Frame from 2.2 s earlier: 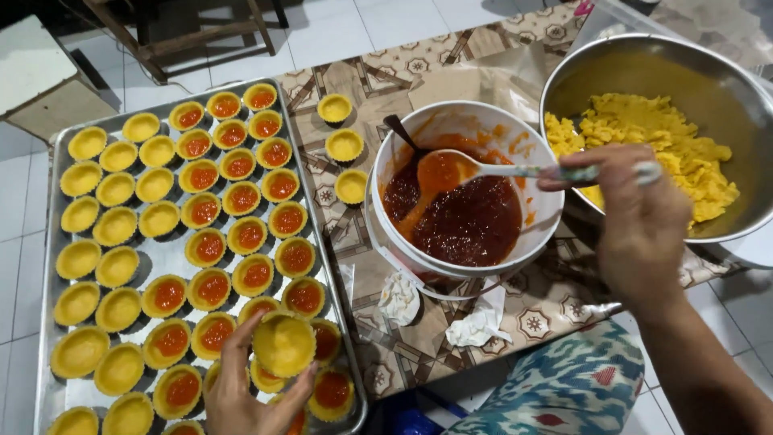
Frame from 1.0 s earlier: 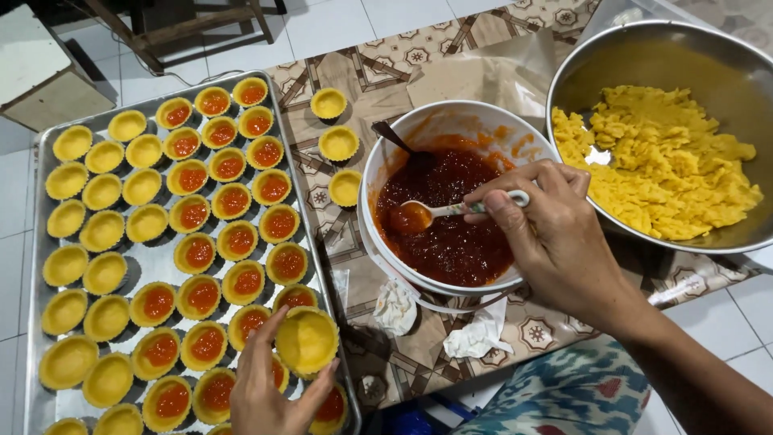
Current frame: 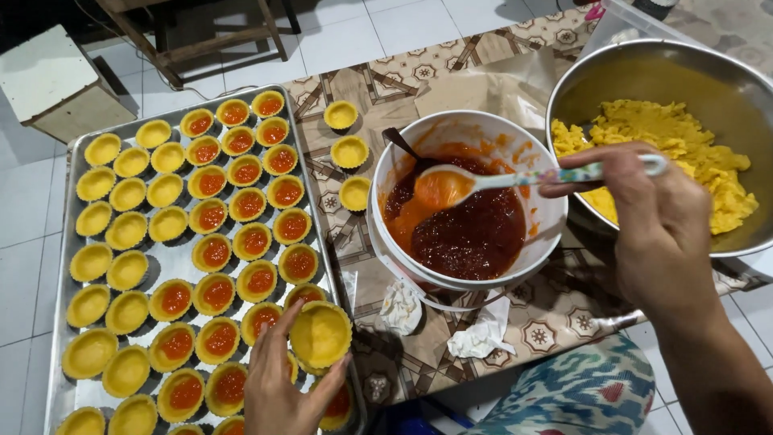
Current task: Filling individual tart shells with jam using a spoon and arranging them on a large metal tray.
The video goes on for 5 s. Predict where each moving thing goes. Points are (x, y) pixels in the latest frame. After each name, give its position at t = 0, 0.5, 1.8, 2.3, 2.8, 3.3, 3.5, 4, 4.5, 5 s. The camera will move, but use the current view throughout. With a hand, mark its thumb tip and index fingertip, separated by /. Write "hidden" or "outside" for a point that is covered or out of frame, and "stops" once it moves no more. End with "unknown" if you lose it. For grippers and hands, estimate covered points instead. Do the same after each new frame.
white plastic spoon with floral handle: (531, 178) (500, 197) (490, 222) (519, 209) (483, 225) (505, 207) (520, 196) (588, 170) (644, 145) (555, 254)
yellow tart shell: (320, 335) (321, 333) (327, 325) (337, 318) (331, 321) (340, 305) (349, 286) (391, 252) (424, 225) (425, 229)
left hand: (348, 360)/(297, 304) (350, 359)/(298, 303) (354, 354)/(305, 298) (363, 348)/(316, 288) (359, 349)/(311, 289) (369, 335)/(318, 275) (381, 320)/(323, 255) (424, 288)/(366, 218) (453, 262)/(403, 193) (458, 266)/(404, 196)
right hand: (608, 154)/(562, 177) (529, 213)/(515, 205) (542, 190)/(508, 207) (588, 180)/(546, 203) (531, 200)/(501, 211) (579, 174)/(542, 192) (609, 170)/(572, 187) (717, 147)/(660, 159) outside/(753, 139) (685, 291)/(625, 271)

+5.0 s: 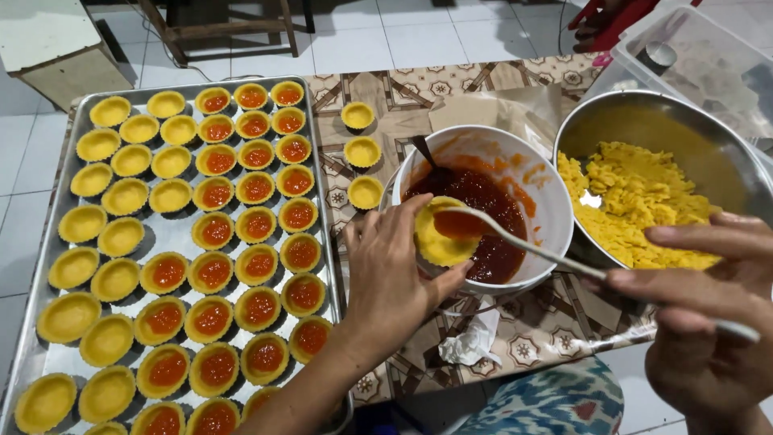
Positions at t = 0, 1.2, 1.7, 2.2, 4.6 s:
white plastic spoon with floral handle: (574, 266) (527, 291) (520, 292) (520, 288) (531, 232)
yellow tart shell: (446, 232) (442, 234) (438, 238) (436, 243) (382, 242)
left hand: (473, 270)/(429, 198) (468, 277)/(421, 198) (462, 280)/(418, 202) (460, 288)/(416, 207) (408, 281)/(359, 208)
right hand: (692, 307)/(635, 287) (629, 373)/(575, 319) (615, 369)/(557, 316) (613, 379)/(571, 323) (639, 256)/(615, 267)

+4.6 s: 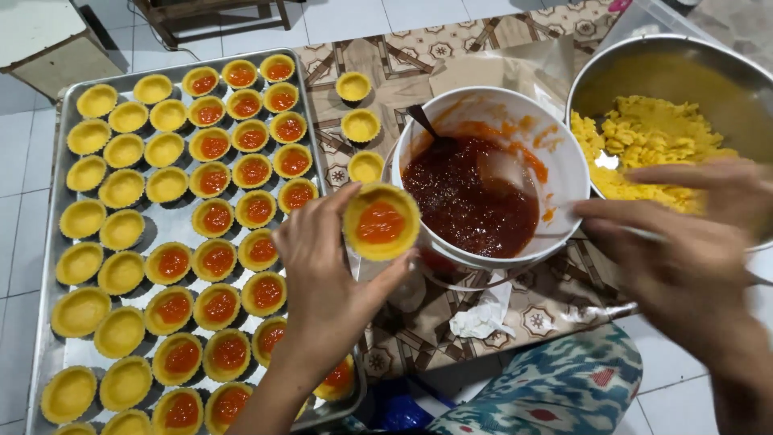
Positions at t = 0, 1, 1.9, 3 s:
white plastic spoon with floral handle: (543, 199) (502, 181) (529, 173) (481, 286)
yellow tart shell: (382, 222) (389, 232) (386, 235) (383, 250)
left hand: (412, 261)/(353, 187) (404, 270)/(351, 203) (405, 269)/(352, 204) (423, 285)/(362, 211)
right hand: (665, 219)/(639, 233) (546, 146)/(522, 163) (600, 141)/(587, 185) (580, 349)/(523, 310)

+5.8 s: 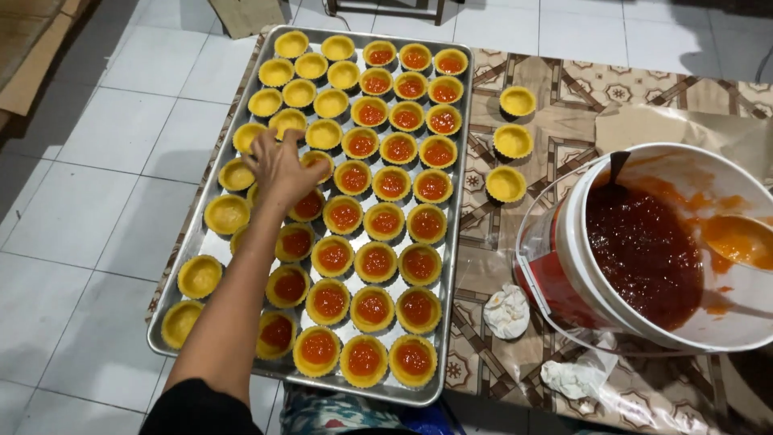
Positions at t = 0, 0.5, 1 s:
left hand: (331, 164)/(303, 136) (339, 151)/(308, 120) (339, 152)/(310, 128)

